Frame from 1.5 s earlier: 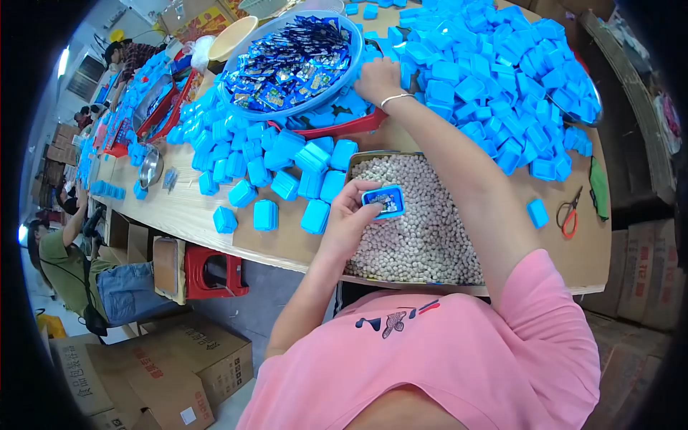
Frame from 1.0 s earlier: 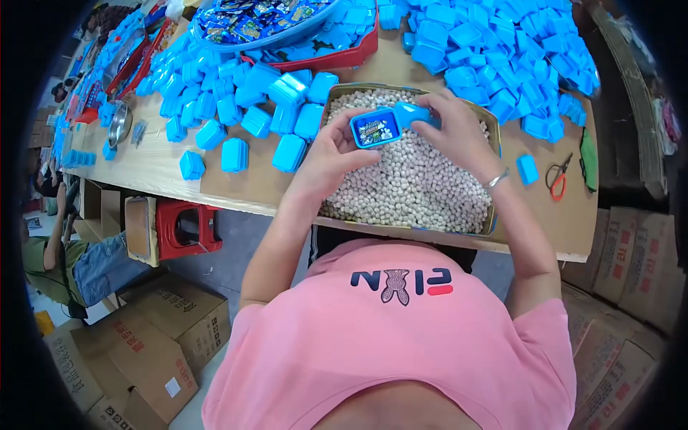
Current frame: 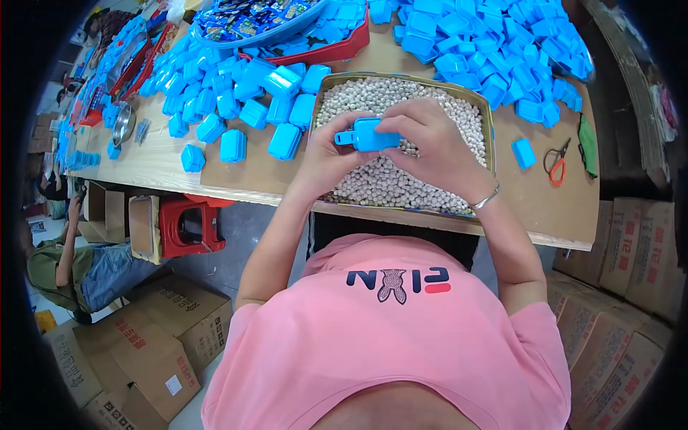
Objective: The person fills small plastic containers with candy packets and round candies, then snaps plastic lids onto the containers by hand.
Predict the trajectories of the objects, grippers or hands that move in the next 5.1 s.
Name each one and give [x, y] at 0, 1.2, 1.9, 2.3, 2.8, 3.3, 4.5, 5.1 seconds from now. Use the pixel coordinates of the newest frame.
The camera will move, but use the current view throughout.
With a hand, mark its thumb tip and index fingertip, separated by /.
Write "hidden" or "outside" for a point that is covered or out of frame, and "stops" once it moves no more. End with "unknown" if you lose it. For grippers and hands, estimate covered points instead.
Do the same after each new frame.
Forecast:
small blue plastic container: [371, 135] [390, 126] [401, 108] [378, 119] [389, 161] [400, 150] [409, 177] [246, 127]
blue plastic lid with tabs: [373, 134] [389, 134] [397, 115] [379, 124] [387, 166] [396, 156] [408, 182] hidden
left hand: [373, 157]/[372, 117] [385, 150]/[384, 111] [412, 130]/[408, 92] [389, 136]/[387, 99] [395, 174]/[401, 144] [408, 158]/[410, 132] unknown
right hand: [395, 147]/[388, 132] [402, 142]/[401, 103] [398, 142]/[418, 100] [414, 135]/[424, 107] [410, 167]/[407, 161] [425, 156]/[430, 157] [435, 177]/[443, 183] [526, 112]/[539, 113]

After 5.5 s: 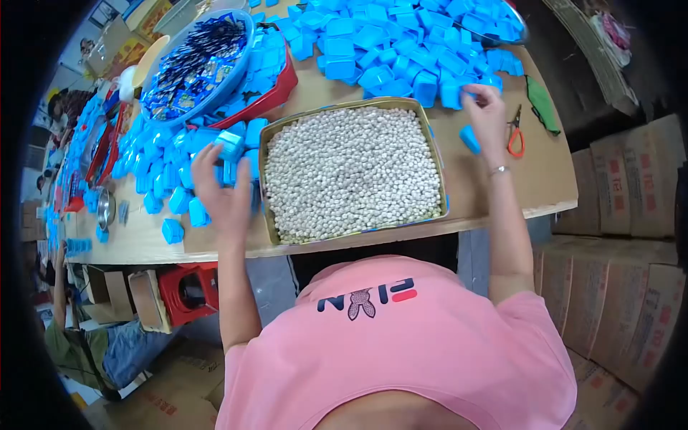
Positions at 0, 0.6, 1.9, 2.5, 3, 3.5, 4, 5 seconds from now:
small blue plastic container: hidden [287, 172] [323, 181] [315, 176] [331, 182] [310, 166] [296, 162] [294, 157]
shallow blue plastic insert tray: [471, 139] [456, 123] [469, 137] stops
left hand: [246, 163]/[224, 142] [306, 189]/[292, 167] [322, 199]/[313, 168] [313, 193]/[301, 162] [333, 203]/[322, 169] [310, 175]/[300, 151] [304, 161]/[299, 151] [301, 161]/[294, 142]
right hand: [464, 96]/[463, 91] [462, 114]/[458, 111] [382, 167]/[375, 162] [380, 170]/[371, 164] [362, 168]/[352, 163] [378, 166]/[370, 162] [322, 101]/[323, 98] [309, 89]/[312, 89]

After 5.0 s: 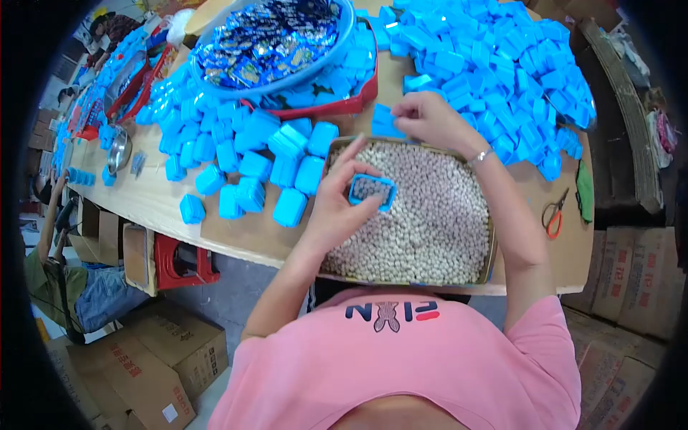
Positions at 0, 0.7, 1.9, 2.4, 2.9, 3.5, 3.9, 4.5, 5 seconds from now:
small blue plastic container: [372, 192] [373, 182] [384, 188] [364, 187] [364, 179] [368, 186] [356, 186] [359, 189] [397, 214]
shallow blue plastic insert tray: [387, 126] [388, 179] [384, 184] [365, 184] [363, 177] [366, 184] [356, 183] [358, 188] [398, 213]
shallow blue plastic insert tray: [386, 115] [406, 143] stops
blue foil candy packet: hidden hidden hidden hidden [334, 76] [370, 188] [357, 184] [358, 187] [398, 215]
blue plastic lid with tabs: hidden hidden hidden hidden hidden hidden hidden [434, 198] [442, 214]
left hand: [377, 198]/[377, 176] [377, 208]/[374, 169] [386, 207]/[383, 173] [359, 186]/[364, 174] [361, 178]/[357, 162] [369, 187]/[364, 163] [366, 185]/[361, 165] [366, 193]/[360, 170] [401, 241]/[403, 195]
right hand: [400, 118]/[401, 117] [402, 198]/[398, 194] [397, 207]/[393, 205] [302, 31]/[292, 26] [354, 71]/[345, 65] [386, 172]/[382, 166] [353, 52]/[363, 52] [442, 200]/[436, 188] [446, 226]/[445, 215]

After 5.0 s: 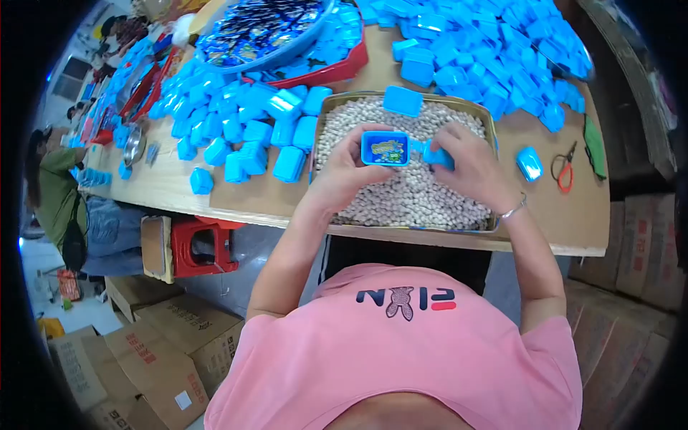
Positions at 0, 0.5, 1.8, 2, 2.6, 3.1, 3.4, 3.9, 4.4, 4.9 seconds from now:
small blue plastic container: [385, 149] [393, 158] [395, 147] [394, 150] [401, 150] [381, 158] [390, 173] [398, 180] [406, 169] [395, 158]
blue plastic lid with tabs: [435, 154] [397, 156] [398, 155] [396, 158] [401, 154] [385, 164] [392, 179] [400, 189] [407, 176] [400, 161]
left hand: [391, 176]/[389, 132] [397, 184]/[399, 140] [390, 168]/[391, 138] [403, 164]/[405, 131] [413, 162]/[409, 140] [400, 174]/[395, 141] [413, 179]/[412, 149] [416, 203]/[425, 157] [415, 179]/[422, 109] [410, 167]/[403, 128]
right hand: [442, 167]/[438, 154] [410, 169]/[403, 156] [409, 168]/[408, 124] [406, 171]/[406, 123] [403, 175]/[414, 142] [417, 176]/[409, 156] [422, 174]/[411, 162] [425, 191]/[428, 176] [418, 182]/[424, 162] [425, 180]/[431, 165]

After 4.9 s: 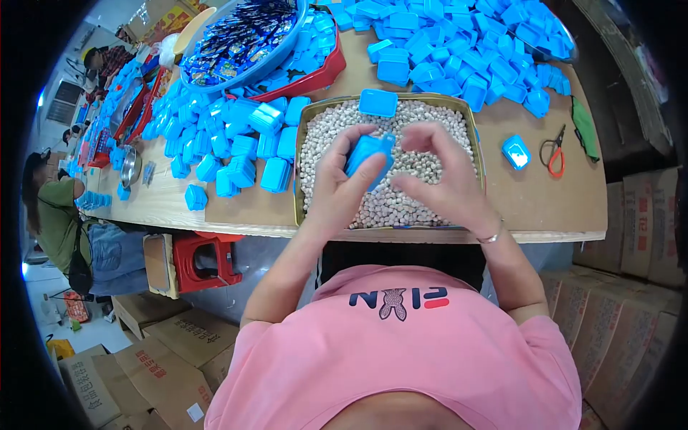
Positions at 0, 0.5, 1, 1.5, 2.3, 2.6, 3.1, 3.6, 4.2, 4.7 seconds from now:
small blue plastic container: [369, 160] [371, 173] [375, 187] [246, 119] [248, 134] stops
blue plastic lid with tabs: [373, 162] [372, 180] [377, 193] hidden hidden hidden hidden hidden hidden hidden
small blue plastic container: hidden hidden hidden [522, 136] [396, 174] [403, 165] [381, 183] [357, 164] [366, 164] [395, 168]
shallow blue plastic insert tray: [516, 152] [516, 152] [516, 152] [502, 153] [491, 170] [491, 170] [491, 170] [491, 170] [507, 149] [396, 162]
left hand: [383, 168]/[374, 130] [394, 187]/[386, 151] [392, 193]/[388, 167] [259, 113]/[243, 106] [373, 203]/[367, 191] [393, 184]/[389, 162] [377, 204]/[382, 159] [362, 186]/[355, 150] [368, 187]/[365, 148] [395, 193]/[392, 153]
right hand: [400, 179]/[403, 163] [405, 182]/[404, 178] [398, 187]/[398, 173] [519, 151]/[527, 142] [404, 187]/[406, 173] [414, 159]/[403, 162] [411, 171]/[402, 169] [504, 162]/[497, 134] [500, 156]/[498, 128] [401, 185]/[397, 175]

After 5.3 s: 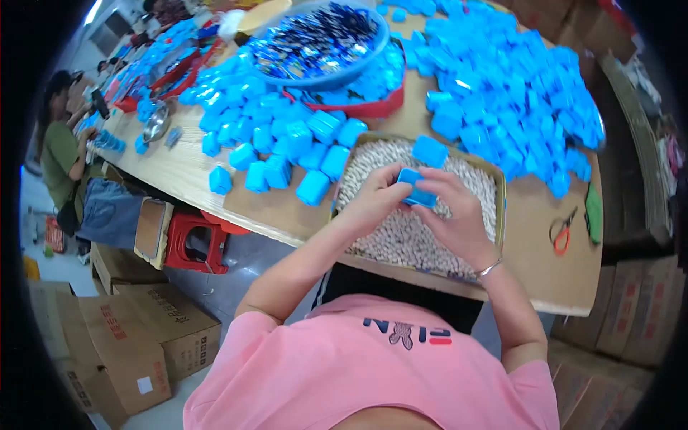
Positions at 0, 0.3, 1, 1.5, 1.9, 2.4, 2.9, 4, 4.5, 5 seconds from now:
small blue plastic container: [416, 190] [407, 179] [394, 156] [387, 151] [383, 165] [388, 158] [381, 164] [387, 166] [401, 169] [415, 182]
shallow blue plastic insert tray: [417, 186] [408, 175] [394, 154] [387, 149] [384, 164] [388, 157] [381, 163] [387, 165] [401, 168] [415, 181]
blue foil candy packet: hidden hidden [380, 82] [391, 149] [386, 164] [391, 160] [382, 165] [387, 167] [402, 172] [414, 185]
blue plastic lid with tabs: hidden hidden hidden hidden hidden hidden hidden [395, 57] [455, 205] [469, 184]
left hand: [411, 188]/[421, 175] [397, 179]/[406, 167] [395, 161]/[389, 145] [391, 157]/[385, 141] [387, 163]/[385, 151] [369, 143]/[383, 141] [389, 161]/[383, 150] [394, 173]/[390, 153] [402, 187]/[401, 155] [413, 202]/[416, 163]
right hand: [427, 194]/[423, 182] [365, 77]/[367, 75] [395, 78]/[395, 82] [363, 77]/[371, 73] [346, 45]/[348, 45] [393, 105]/[398, 99] [397, 73]/[396, 69] [398, 55]/[401, 60] [461, 219]/[463, 209] [469, 210]/[471, 192]

